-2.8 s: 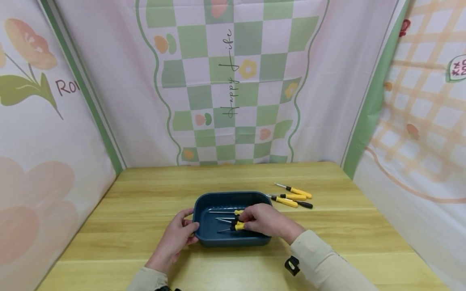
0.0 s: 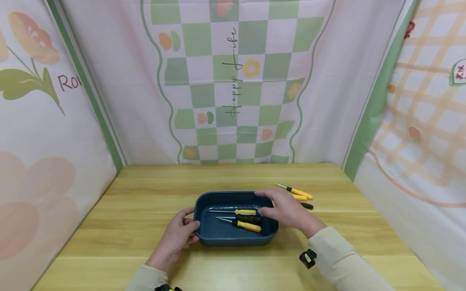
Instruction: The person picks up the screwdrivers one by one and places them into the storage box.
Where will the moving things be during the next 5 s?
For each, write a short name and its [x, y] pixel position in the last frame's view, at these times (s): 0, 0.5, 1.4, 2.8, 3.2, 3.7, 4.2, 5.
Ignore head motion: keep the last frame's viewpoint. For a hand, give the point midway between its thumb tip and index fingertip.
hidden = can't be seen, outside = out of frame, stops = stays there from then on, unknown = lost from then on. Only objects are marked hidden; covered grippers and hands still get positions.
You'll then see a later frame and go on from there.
right hand: [267, 201] [274, 195] [285, 188] [289, 192] [288, 194] [289, 197] [289, 201] [290, 204]

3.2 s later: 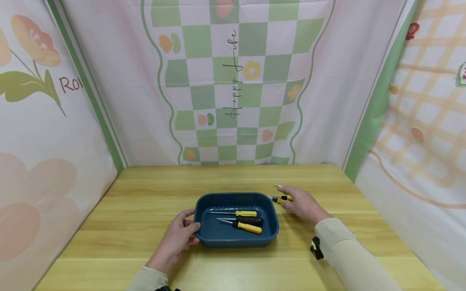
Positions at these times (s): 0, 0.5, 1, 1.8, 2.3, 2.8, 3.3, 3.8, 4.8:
yellow flathead screwdriver with black collar: [280, 201] [281, 202] [281, 202] [280, 203] [281, 205] [281, 205] [282, 199] [281, 195] [266, 193]
right hand: [289, 195] [289, 198] [290, 202] [291, 205] [292, 206] [292, 204] [293, 200] [292, 196] [279, 194]

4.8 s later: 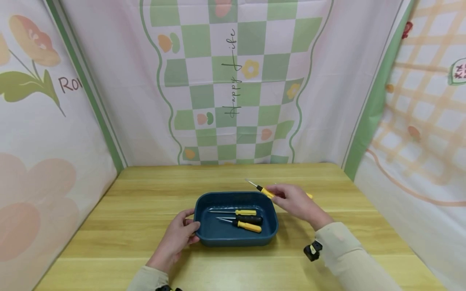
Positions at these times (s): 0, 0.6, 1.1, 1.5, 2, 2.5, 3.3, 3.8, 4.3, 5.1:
yellow flathead screwdriver with black collar: [266, 192] [256, 196] [249, 203] [246, 206] [243, 211] [241, 219] [241, 225] [241, 227] stops
right hand: [279, 193] [269, 198] [263, 204] [259, 207] [256, 210] [255, 216] [255, 223] [254, 225] stops

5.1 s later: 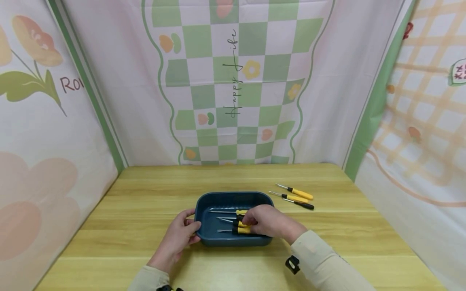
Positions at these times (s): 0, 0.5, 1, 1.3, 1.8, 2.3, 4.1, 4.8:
right hand: [256, 227] [256, 226] [254, 222] [255, 219] [256, 212] [261, 207] [297, 191] [301, 197]

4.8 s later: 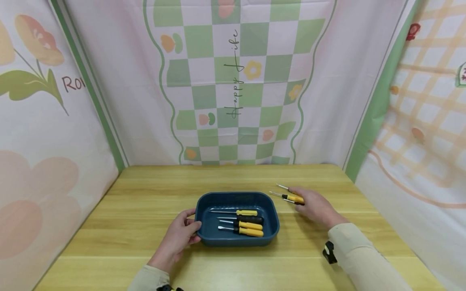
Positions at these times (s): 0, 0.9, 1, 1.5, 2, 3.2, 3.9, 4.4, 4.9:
small black screwdriver: [298, 204] [298, 204] [300, 206] [298, 207] [298, 209] [292, 200] [282, 194] [272, 192] [261, 194]
right hand: [301, 198] [306, 205] [306, 206] [306, 208] [306, 210] [301, 202] [291, 195] [281, 192] [271, 194]

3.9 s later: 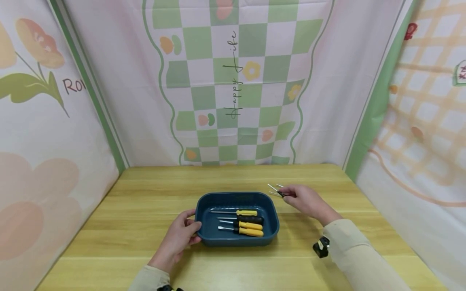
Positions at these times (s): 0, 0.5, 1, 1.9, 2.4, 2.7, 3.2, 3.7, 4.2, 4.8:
small black screwdriver: [282, 194] [271, 192] [261, 194] [250, 201] [248, 206] stops
right hand: [291, 195] [281, 192] [271, 193] [260, 199] [255, 203] stops

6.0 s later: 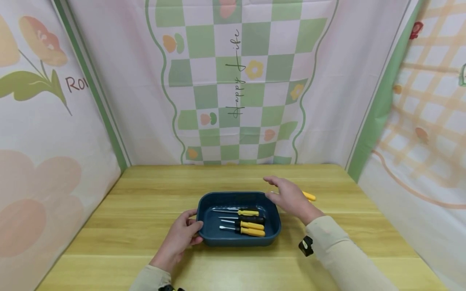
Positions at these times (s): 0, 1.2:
right hand: [275, 186] [297, 187]

